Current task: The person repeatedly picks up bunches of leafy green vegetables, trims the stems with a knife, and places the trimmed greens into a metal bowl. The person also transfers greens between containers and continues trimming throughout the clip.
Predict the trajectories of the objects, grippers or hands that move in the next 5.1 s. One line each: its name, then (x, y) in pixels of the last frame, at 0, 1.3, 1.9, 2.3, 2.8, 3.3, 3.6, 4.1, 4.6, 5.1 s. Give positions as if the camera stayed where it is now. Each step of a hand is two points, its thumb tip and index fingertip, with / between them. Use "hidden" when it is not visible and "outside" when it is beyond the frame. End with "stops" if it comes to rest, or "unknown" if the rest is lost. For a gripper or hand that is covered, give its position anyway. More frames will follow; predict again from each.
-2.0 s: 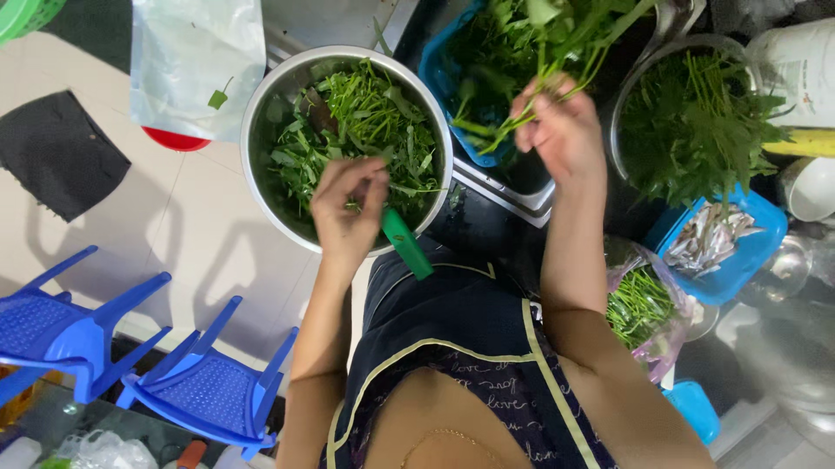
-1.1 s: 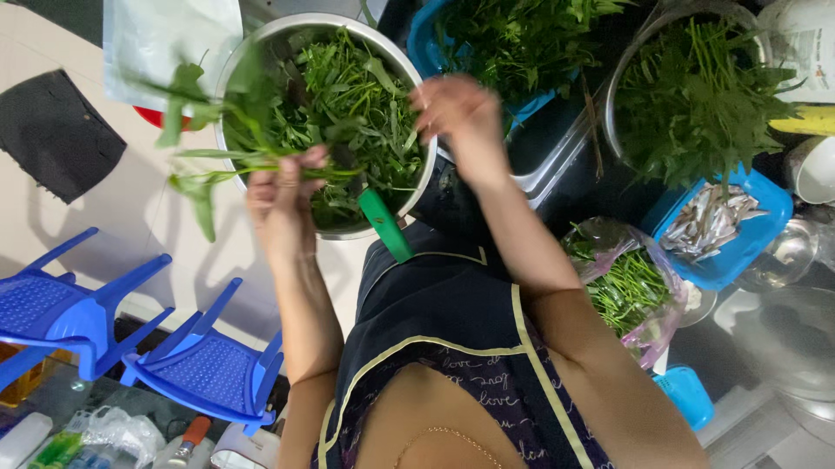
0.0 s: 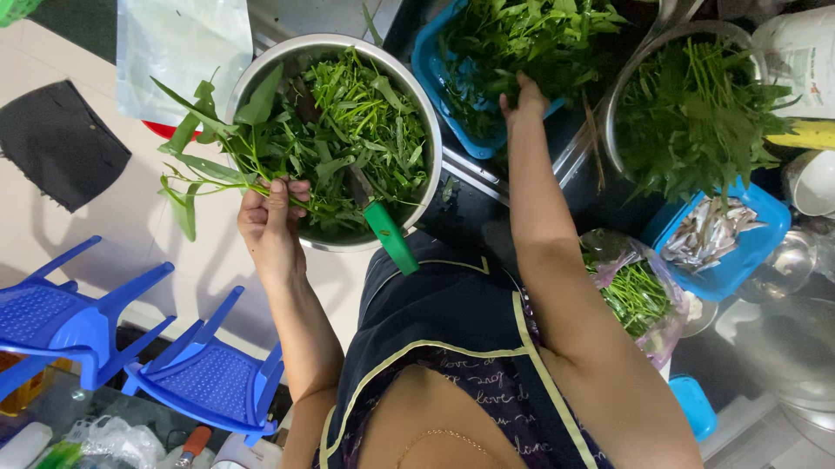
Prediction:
small bunch of water spinach: (232, 154) (300, 108) (330, 132) (331, 136) (344, 126) (343, 125) (347, 116) (326, 127) (312, 137) (311, 138)
handful of water spinach sprigs: (535, 59) (518, 85) (370, 131) (364, 131) (376, 125) hidden hidden hidden hidden hidden
left hand: (277, 183)/(285, 182) (341, 166)/(338, 146) (363, 169)/(340, 137) (360, 167)/(351, 145) (351, 162)/(346, 131) (374, 168)/(355, 134) (382, 166)/(370, 135) (376, 153)/(355, 126) (338, 158)/(318, 127) (360, 157)/(341, 122)
right hand: (521, 68)/(530, 72) (485, 138)/(479, 91) (378, 176)/(352, 125) (369, 153)/(349, 74) (387, 139)/(363, 94) (376, 155)/(352, 92) (381, 117)/(373, 78) (348, 155)/(344, 142) (397, 102)/(387, 87) (352, 160)/(329, 149)

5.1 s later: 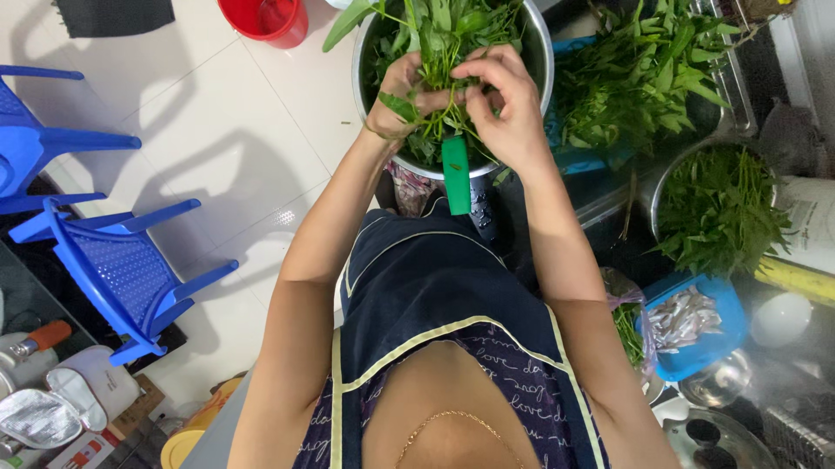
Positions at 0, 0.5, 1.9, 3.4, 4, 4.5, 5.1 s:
green-handled knife: (454, 149) (454, 149) (454, 149) (454, 149) (526, 209) (479, 149) (488, 154)
small bunch of water spinach: (433, 55) (429, 48) (389, 41) (395, 29) (392, 39) (397, 48) (435, 55)
left hand: (458, 101)/(460, 60) (448, 86)/(442, 51) (423, 77)/(418, 64) (389, 20)/(399, 16) (407, 61)/(408, 44) (423, 78)/(429, 69) (427, 97)/(416, 87)
right hand: (463, 94)/(456, 70) (500, 63)/(504, 60) (565, 58)/(574, 44) (437, 145)/(471, 87) (510, 217)/(501, 171) (477, 170)/(481, 171) (484, 149)/(495, 147)

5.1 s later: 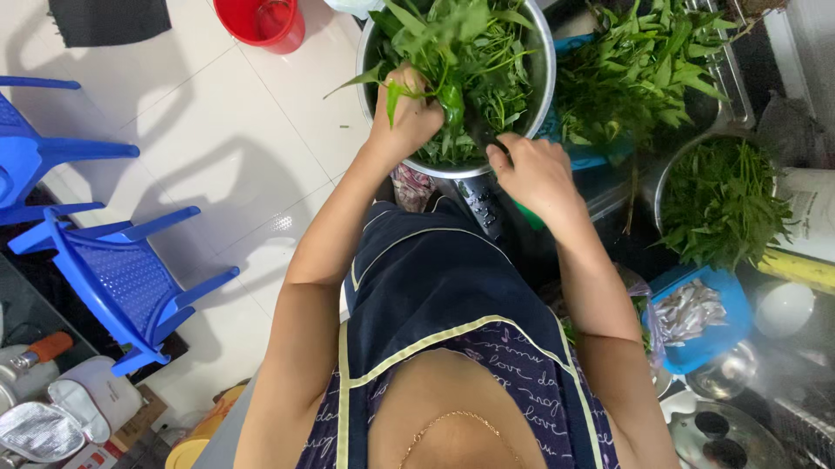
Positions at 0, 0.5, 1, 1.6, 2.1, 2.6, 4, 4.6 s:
small bunch of water spinach: (437, 59) (460, 72) (461, 81) (450, 84) (454, 65) (564, 49) (544, 58) (596, 60)
left hand: (431, 100)/(419, 91) (441, 131)/(445, 116) (417, 128)/(421, 112) (410, 129)/(415, 115) (438, 114)/(434, 101) (467, 124)/(462, 57) (499, 120)/(481, 36) (436, 95)/(439, 86)
right hand: (489, 149)/(499, 147) (478, 65)/(487, 51) (496, 92)/(493, 76) (494, 73)/(493, 69) (455, 121)/(461, 90) (554, 39)/(544, 41) (578, 52)/(571, 34) (617, 54)/(605, 52)

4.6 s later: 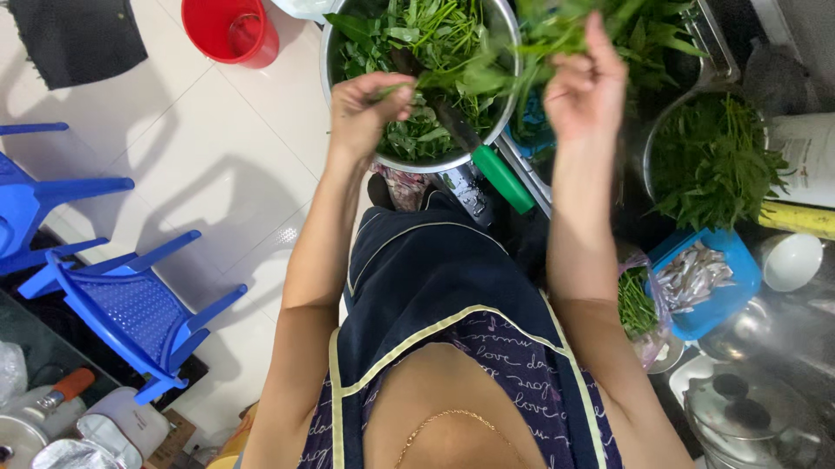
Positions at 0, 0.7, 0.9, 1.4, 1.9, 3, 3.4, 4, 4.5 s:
small bunch of water spinach: (568, 36) (461, 78) (518, 70) (727, 155) hidden (695, 156) stops
thick bunch of water spinach: (611, 53) (611, 53) (611, 53) (611, 53) (611, 53) (611, 53) (611, 53) (669, 4) outside
left hand: (411, 91)/(413, 81) (421, 112)/(425, 103) (399, 106)/(401, 98) (409, 110)/(416, 68) (421, 51)/(416, 45) (404, 93)/(394, 45) (409, 94)/(408, 49) (399, 111)/(405, 36) (418, 132)/(415, 16)
right hand: (594, 26)/(582, 25) (453, 124)/(446, 89) (494, 107)/(496, 96) (713, 175)/(736, 154) (737, 123)/(737, 104) (542, 29)/(538, 51) (533, 30)/(532, 43) (528, 99)/(531, 110) (521, 76)/(550, 68)

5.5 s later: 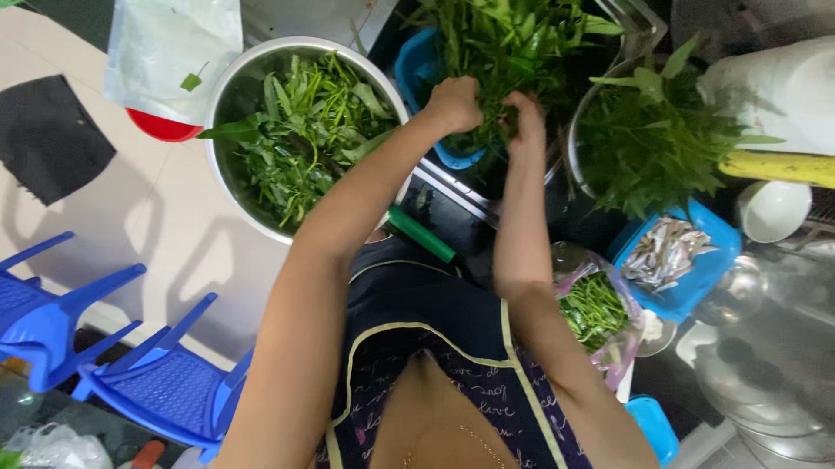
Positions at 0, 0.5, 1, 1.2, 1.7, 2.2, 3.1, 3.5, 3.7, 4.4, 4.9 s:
thick bunch of water spinach: (502, 59) (497, 62) (492, 58) (497, 52) (462, 66) (347, 108) (314, 116) (309, 122) (308, 122) (343, 109) (320, 115)
left hand: (475, 115)/(473, 92) (487, 83)/(474, 65) (498, 68)/(489, 37) (503, 80)/(509, 43) (441, 139)/(448, 88) (268, 208)/(261, 176) (211, 191)/(230, 176) (201, 199)/(221, 179) (184, 206)/(211, 181) (245, 181)/(268, 164) (196, 184)/(214, 157)
right hand: (509, 95)/(514, 90) (539, 81)/(508, 78) (539, 83)/(524, 76) (541, 87)/(529, 84) (496, 111)/(512, 96) (310, 172)/(309, 168) (287, 158)/(282, 142) (305, 181)/(309, 176) (340, 155)/(325, 142) (305, 215)/(299, 206) (358, 202)/(355, 191)

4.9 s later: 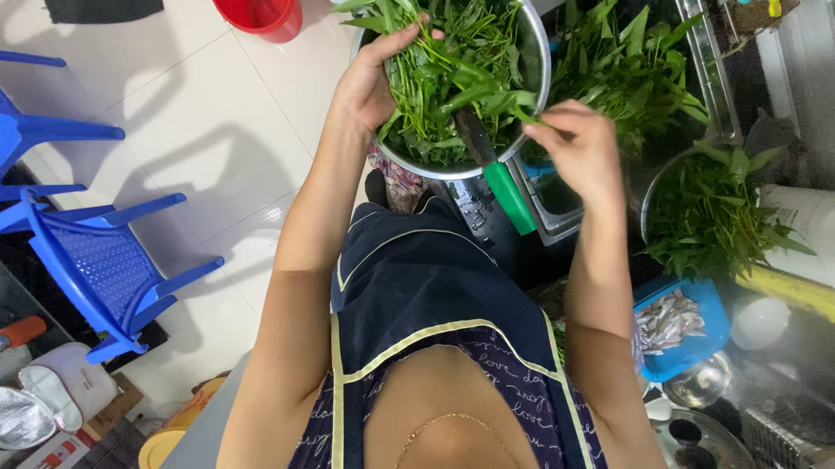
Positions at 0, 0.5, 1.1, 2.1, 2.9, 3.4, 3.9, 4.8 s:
thick bunch of water spinach: (420, 63) (439, 66) (437, 66) (413, 37) (450, 83) (449, 82) (436, 68) (437, 60)
left hand: (410, 28)/(427, 17) (434, 44)/(452, 26) (441, 46)/(455, 31) outside (467, 89)/(473, 72) (475, 104)/(472, 77) (464, 94)/(458, 65) (463, 81)/(455, 47)
right hand: (529, 130)/(532, 119) (500, 108)/(503, 94) (526, 80)/(517, 55) (490, 133)/(480, 123) (528, 62)/(526, 50) (498, 66)/(496, 52) (487, 96)/(493, 79) (492, 120)/(517, 64)

